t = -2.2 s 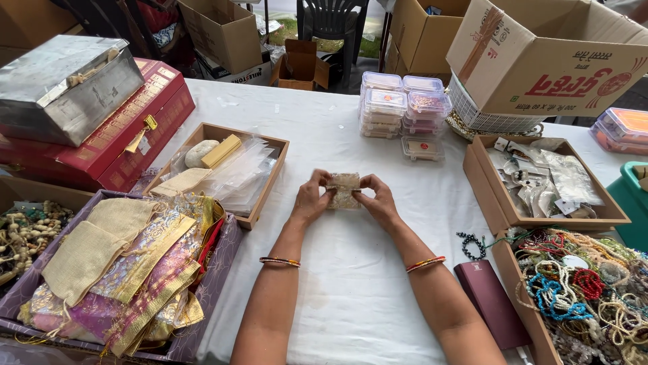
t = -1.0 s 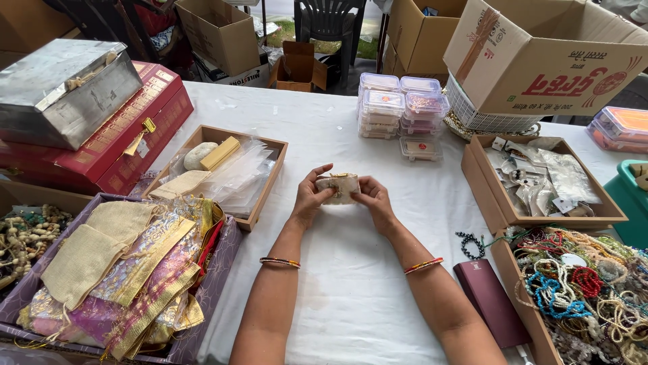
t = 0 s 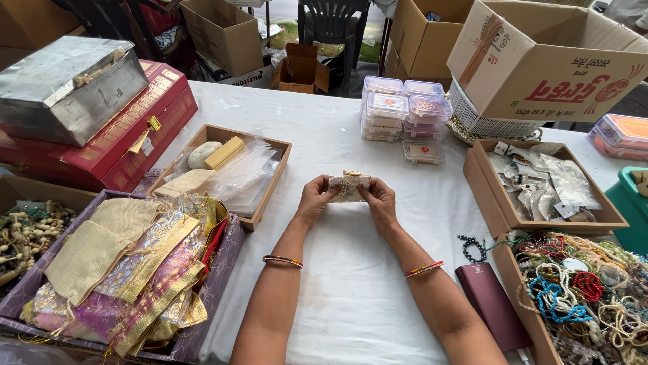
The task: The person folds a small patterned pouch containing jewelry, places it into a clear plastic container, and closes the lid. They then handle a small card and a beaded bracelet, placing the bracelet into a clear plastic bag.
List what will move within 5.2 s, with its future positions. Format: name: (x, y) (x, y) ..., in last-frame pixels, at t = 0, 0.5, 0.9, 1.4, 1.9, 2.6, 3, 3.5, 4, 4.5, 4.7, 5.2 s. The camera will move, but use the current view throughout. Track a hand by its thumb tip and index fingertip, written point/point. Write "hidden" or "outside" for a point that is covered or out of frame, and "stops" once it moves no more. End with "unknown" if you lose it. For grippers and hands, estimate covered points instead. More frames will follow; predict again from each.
small patterned pouch with jewelry: (348, 188) (347, 189) (347, 189) (348, 195) (343, 189) (335, 185) (342, 188) (340, 187) (338, 187) (346, 193) stops
left hand: (342, 187)/(339, 184) (339, 183)/(342, 182) (339, 183)/(341, 183) (346, 189)/(344, 178) (338, 184)/(339, 181) (326, 177)/(329, 174) (330, 180)/(330, 170) (326, 175)/(331, 175) (323, 175)/(327, 179) (338, 181)/(335, 179) (342, 187)/(340, 179) (341, 186)/(336, 181)
right hand: (360, 186)/(358, 182) (355, 189)/(353, 186) (352, 191)/(351, 186) (355, 187)/(353, 183) (349, 192)/(353, 177) (340, 198)/(342, 187) (351, 191)/(352, 183) stops

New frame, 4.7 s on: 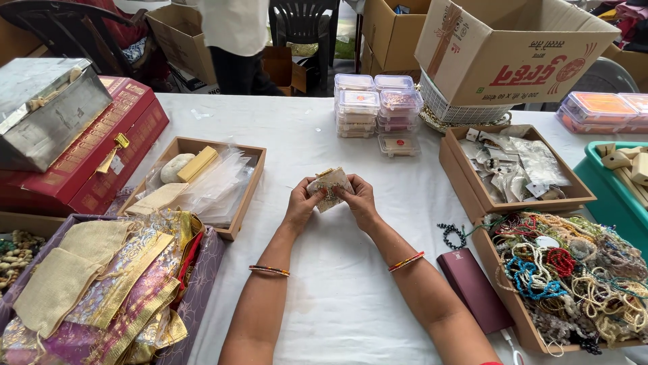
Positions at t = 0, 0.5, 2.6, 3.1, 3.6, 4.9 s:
small patterned pouch with jewelry: (330, 189) (329, 190) (330, 201) (331, 200) (330, 199) (357, 177)
right hand: (334, 188)/(336, 183) (332, 190)/(332, 182) (335, 200)/(331, 191) (335, 199)/(331, 191) (335, 198)/(331, 189) (361, 177)/(364, 170)

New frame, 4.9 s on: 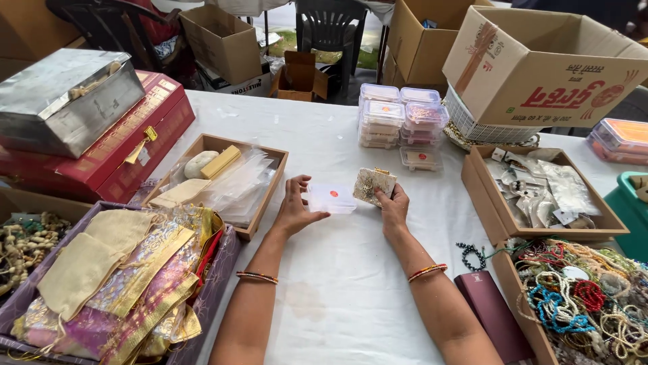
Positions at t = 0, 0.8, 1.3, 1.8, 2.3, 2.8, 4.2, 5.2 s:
small patterned pouch with jewelry: (373, 187) (342, 198) (339, 205) (339, 204) (339, 210) (335, 217) (332, 224) (332, 218)
clear plastic container with red sticker: (331, 199) (338, 209) (339, 206) (339, 208) (341, 209) (338, 214) (335, 220) (335, 214)
left hand: (330, 216)/(311, 180) (335, 233)/(324, 178) (340, 228)/(329, 193) (339, 230)/(329, 191) (332, 213)/(328, 207) (326, 201)/(325, 200) (325, 208)/(323, 210) (325, 205)/(318, 208)
right hand: (376, 188)/(380, 181) (349, 197)/(351, 193) (343, 206)/(353, 193) (347, 203)/(356, 182) (352, 198)/(355, 200) (346, 200)/(347, 201) (338, 208)/(342, 215) (341, 206)/(346, 207)

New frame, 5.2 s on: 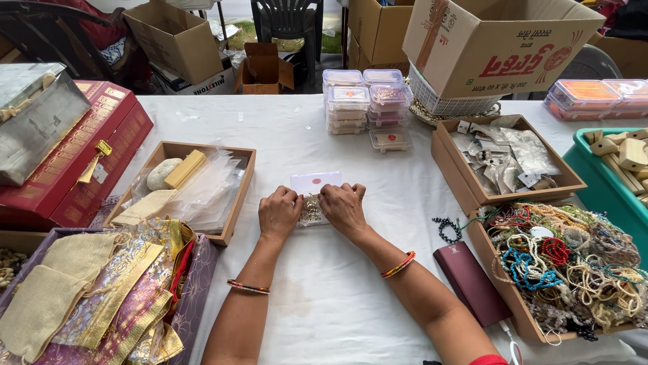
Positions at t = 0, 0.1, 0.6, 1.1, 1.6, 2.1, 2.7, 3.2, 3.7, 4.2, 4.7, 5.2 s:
left hand: (303, 197)/(296, 200) (302, 196)/(296, 199) (304, 199)/(297, 201) (305, 199)/(294, 203) (306, 203)/(300, 201) (306, 202)/(301, 198) (305, 204)/(303, 197) (306, 203)/(304, 200) (305, 204)/(304, 199) (305, 203)/(305, 201) (305, 202)/(302, 201) (312, 201)/(292, 169)
right hand: (319, 196)/(324, 196) (320, 194)/(324, 196) (321, 196)/(327, 197) (331, 197)/(329, 199) (335, 197)/(329, 200) (333, 196)/(328, 199) (331, 197)/(326, 201) (332, 200)/(330, 208) (329, 199)/(323, 201) (331, 201)/(322, 206) (329, 200)/(318, 202) (333, 184)/(349, 160)

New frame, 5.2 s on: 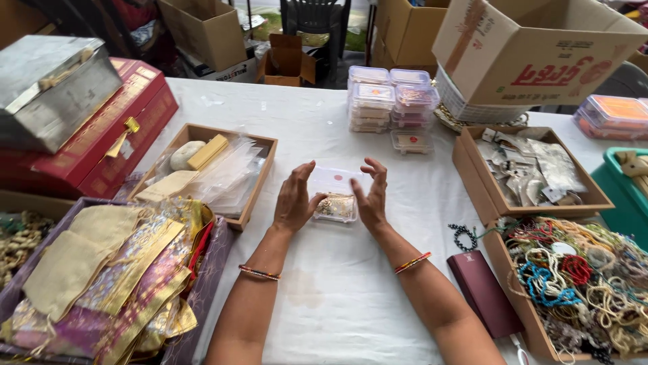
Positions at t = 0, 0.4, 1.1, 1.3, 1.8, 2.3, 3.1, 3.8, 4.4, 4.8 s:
small patterned pouch with jewelry: (335, 206) (328, 206) (322, 192) (323, 198) hidden hidden hidden hidden hidden hidden
clear plastic container with red sticker: (335, 201) (329, 202) (321, 189) (323, 194) (326, 187) (352, 170) (365, 142) stops
clear plastic bag: (553, 167) (553, 167) (553, 167) (553, 167) (553, 167) (553, 167) (553, 167) (553, 167) (553, 167) (539, 155)
left hand: (327, 197)/(310, 164) (329, 215)/(322, 188) (324, 198)/(308, 185) (319, 190)/(312, 174) (320, 192)/(315, 171) (318, 202)/(312, 173) (321, 201)/(317, 190) stops
right hand: (349, 182)/(367, 159) (359, 176)/(349, 173) (331, 198)/(336, 169) (332, 195)/(329, 178) (336, 190)/(334, 173) (366, 181)/(366, 168) (350, 165)/(364, 141) (352, 168)/(365, 138) (509, 140)/(537, 126) (548, 170)/(550, 158)

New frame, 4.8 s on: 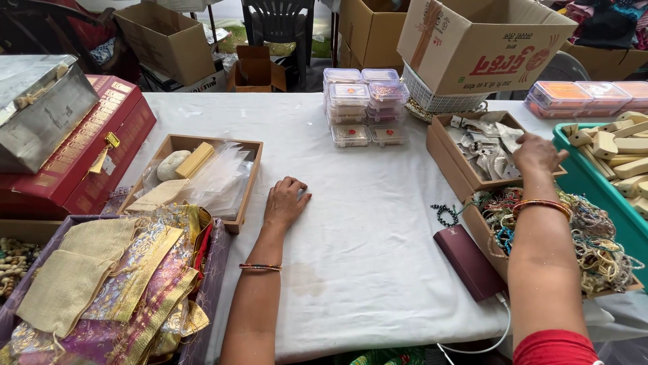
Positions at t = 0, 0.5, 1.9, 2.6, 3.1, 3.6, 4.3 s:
clear plastic bag: (511, 139) (520, 136) (499, 140) (496, 105) (516, 102) (511, 157) (523, 161)
right hand: (518, 153)/(519, 142) (539, 107)/(533, 106) (491, 143)/(496, 139) (521, 97)/(521, 93) (536, 90)/(528, 90) (489, 147)/(500, 138) (396, 143)/(388, 142)

